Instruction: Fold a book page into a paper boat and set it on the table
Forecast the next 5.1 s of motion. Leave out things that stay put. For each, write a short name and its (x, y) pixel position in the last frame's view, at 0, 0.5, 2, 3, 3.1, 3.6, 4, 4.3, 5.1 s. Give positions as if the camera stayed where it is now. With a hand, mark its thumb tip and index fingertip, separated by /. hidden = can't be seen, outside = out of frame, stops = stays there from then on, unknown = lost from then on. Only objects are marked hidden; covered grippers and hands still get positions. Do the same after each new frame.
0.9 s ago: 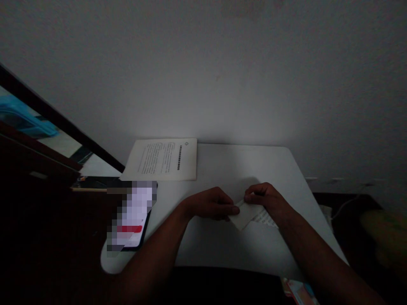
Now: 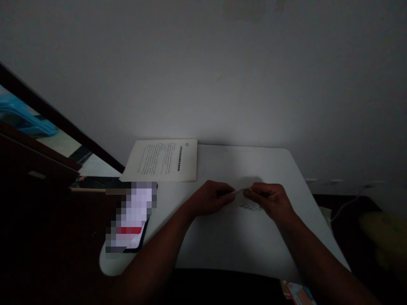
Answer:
folded printed book page: (247, 201) (243, 204) (234, 196) (235, 198) stops
left hand: (235, 197)/(235, 201) (236, 194)/(238, 199) (229, 196)/(231, 189) (228, 195)/(231, 189) (230, 197)/(231, 188) (239, 213)/(231, 189) (232, 201)/(231, 189) (227, 196)/(230, 188) (226, 197)/(229, 187)
right hand: (245, 195)/(255, 203) (245, 191)/(240, 192) (240, 199)/(234, 191) (238, 194)/(235, 193) (238, 197)/(235, 192) (243, 215)/(235, 191) (241, 194)/(236, 191) (239, 188)/(236, 187) (238, 188)/(233, 187)

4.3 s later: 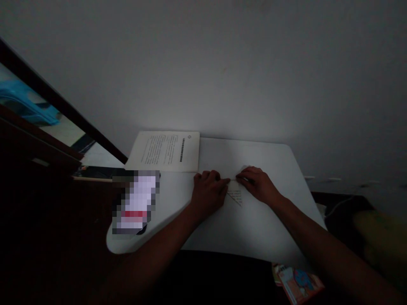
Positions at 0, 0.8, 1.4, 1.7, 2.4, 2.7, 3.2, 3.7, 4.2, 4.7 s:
folded printed book page: (234, 189) (234, 191) (234, 191) (233, 191) (229, 190) (226, 191) (221, 189) (220, 191) (225, 191) (220, 191)
left hand: (227, 187)/(230, 180) (226, 188)/(229, 179) (228, 190)/(230, 180) (235, 201)/(227, 180) (226, 195)/(219, 179) (213, 183)/(213, 184) (213, 183)/(210, 186) (215, 187)/(210, 185) (215, 188)/(209, 185) (209, 184)/(208, 186)
right hand: (239, 180)/(236, 179) (237, 180)/(233, 180) (240, 199)/(233, 184) (240, 204)/(234, 182) (239, 208)/(234, 182) (240, 208)/(233, 182) (225, 189)/(223, 182) (214, 177)/(218, 180) (231, 179)/(233, 181) (223, 183)/(222, 184)

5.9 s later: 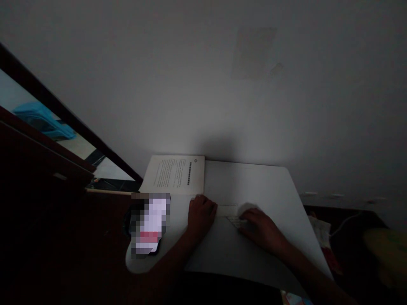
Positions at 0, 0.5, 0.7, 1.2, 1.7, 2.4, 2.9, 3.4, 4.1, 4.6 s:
folded printed book page: (228, 213) (227, 211) (228, 212) (229, 213) (227, 211) (228, 210) (230, 210) (228, 212) (228, 210) (224, 204)
left hand: (215, 205)/(214, 207) (215, 205)/(214, 206) (215, 205)/(214, 207) (215, 206)/(215, 208) (211, 206)/(214, 200) (219, 220)/(227, 208) (218, 220)/(230, 208) (215, 216)/(226, 209) (219, 218)/(226, 210) (220, 211)/(221, 208)
right hand: (241, 228)/(238, 219) (235, 226)/(234, 210) (237, 227)/(234, 212) (239, 226)/(235, 212) (244, 217)/(239, 213) (239, 204)/(238, 203) (238, 203)/(237, 203) (236, 205)/(232, 201) (244, 209)/(235, 203) (240, 209)/(239, 205)

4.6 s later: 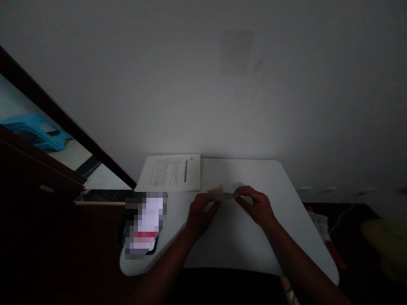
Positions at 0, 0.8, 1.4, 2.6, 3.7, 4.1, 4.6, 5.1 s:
folded printed book page: (221, 195) (227, 206) (225, 190) (227, 186) stops
left hand: (217, 203)/(218, 200) (222, 200)/(218, 197) (218, 199)/(219, 192) (217, 197)/(218, 195) (215, 194)/(216, 185) (213, 194)/(216, 186) (219, 194)/(219, 190) (218, 187)/(217, 187)
right hand: (237, 199)/(235, 195) (232, 196)/(230, 196) (239, 192)/(233, 192) (226, 199)/(222, 200) (220, 196)/(226, 199) (227, 198)/(227, 195) (229, 199)/(225, 192) (242, 181)/(243, 177)

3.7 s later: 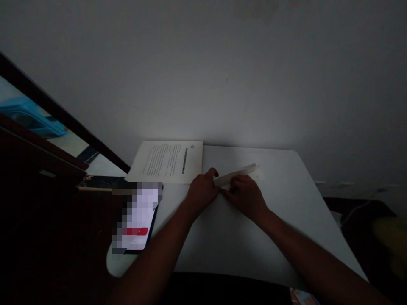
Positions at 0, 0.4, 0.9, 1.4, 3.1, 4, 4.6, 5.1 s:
folded printed book page: (235, 177) (235, 177) (235, 177) (237, 180) (228, 179) (235, 173) (218, 173) (212, 170)
left hand: (217, 188)/(218, 177) (214, 188)/(219, 178) (222, 188)/(222, 184) (221, 180)/(220, 180) (207, 167)/(210, 176) (217, 175)/(220, 179) (232, 184)/(230, 195) (223, 178)/(224, 193)
right hand: (223, 191)/(230, 194) (232, 192)/(231, 190) (233, 194)/(229, 186) (251, 174)/(252, 169) (250, 175)/(249, 175) (257, 171)/(260, 175) (243, 180)/(239, 177) (242, 187)/(243, 180)

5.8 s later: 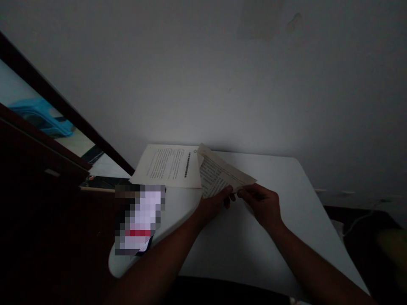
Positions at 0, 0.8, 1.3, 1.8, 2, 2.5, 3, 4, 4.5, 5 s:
folded printed book page: (219, 175) (221, 176) (219, 174) (234, 174) (243, 188) (244, 189) (243, 185) (243, 178) stops
left hand: (230, 185)/(233, 197) (237, 192)/(234, 201) (231, 190)/(227, 201) (225, 200)/(223, 202) (225, 205)/(220, 206) (228, 195)/(220, 192) (221, 184)/(220, 182) (221, 180)/(226, 183) (221, 180)/(224, 185) (219, 181)/(224, 179)
right hand: (240, 192)/(241, 192) (241, 193)/(254, 186) (238, 194)/(240, 182) (261, 179)/(259, 168) (269, 175)/(266, 165) (262, 184)/(264, 180) (259, 183)/(259, 180) (259, 182)/(253, 180) (261, 180)/(256, 184) (258, 182)/(254, 174)

